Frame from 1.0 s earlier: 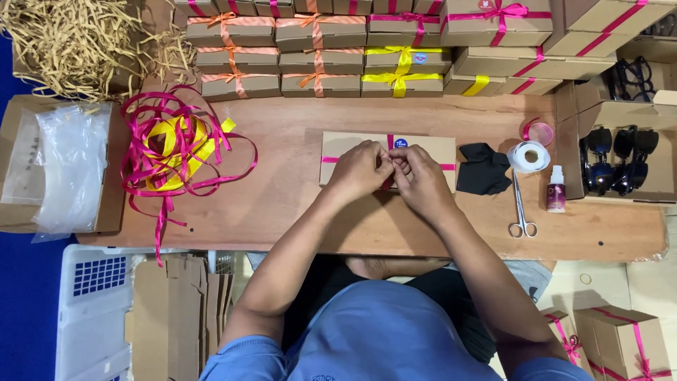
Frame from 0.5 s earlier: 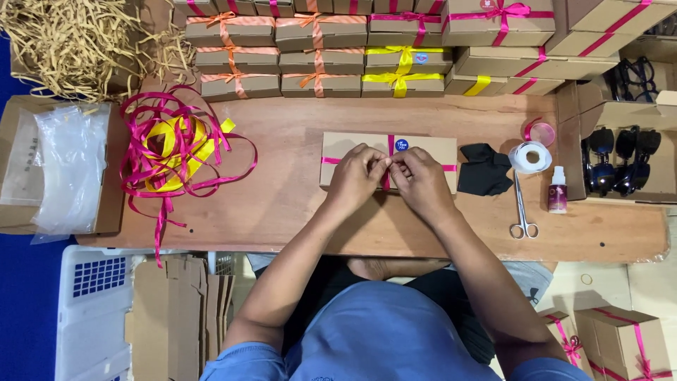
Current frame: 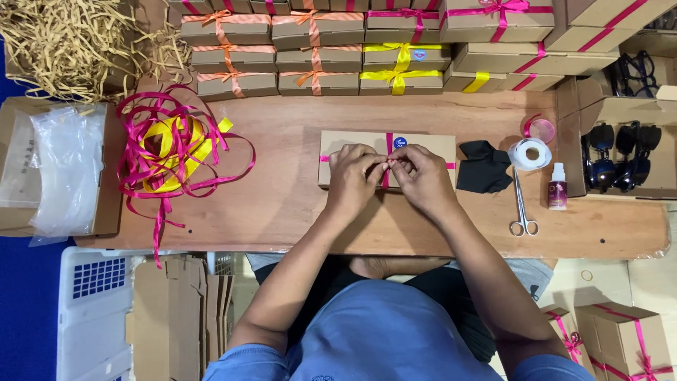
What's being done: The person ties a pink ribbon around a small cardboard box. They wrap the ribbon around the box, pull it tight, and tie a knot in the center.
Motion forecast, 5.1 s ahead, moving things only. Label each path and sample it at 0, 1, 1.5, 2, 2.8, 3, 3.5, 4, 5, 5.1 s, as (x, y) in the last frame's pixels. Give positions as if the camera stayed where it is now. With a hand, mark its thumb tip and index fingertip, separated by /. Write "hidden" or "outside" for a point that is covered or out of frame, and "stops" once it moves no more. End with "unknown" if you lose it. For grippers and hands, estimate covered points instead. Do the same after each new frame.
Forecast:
left hand: (384, 166)/(386, 162) (385, 165)/(383, 163) (391, 168)/(390, 163) (390, 164)/(389, 162) (386, 163)/(386, 163) (384, 162)/(383, 162) (385, 163)/(383, 162) (385, 166)/(379, 161) (390, 183)/(385, 165) (389, 184)/(386, 166)
right hand: (396, 166)/(391, 161) (394, 163)/(397, 154) (396, 165)/(396, 155) (408, 164)/(402, 145) (398, 162)/(400, 163) (398, 163)/(401, 164) (391, 170)/(392, 169) (391, 171)/(390, 170) (401, 180)/(394, 173) (410, 171)/(399, 162)

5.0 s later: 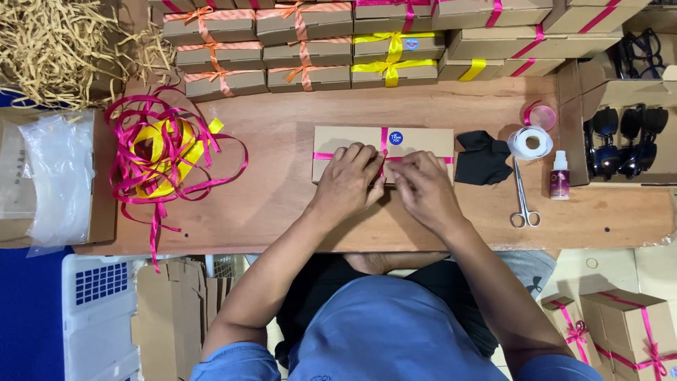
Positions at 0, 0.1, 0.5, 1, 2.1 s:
left hand: (385, 178)/(381, 160) (385, 179)/(382, 161) (385, 166)/(384, 161) (378, 161)/(378, 159) (379, 183)/(379, 156)

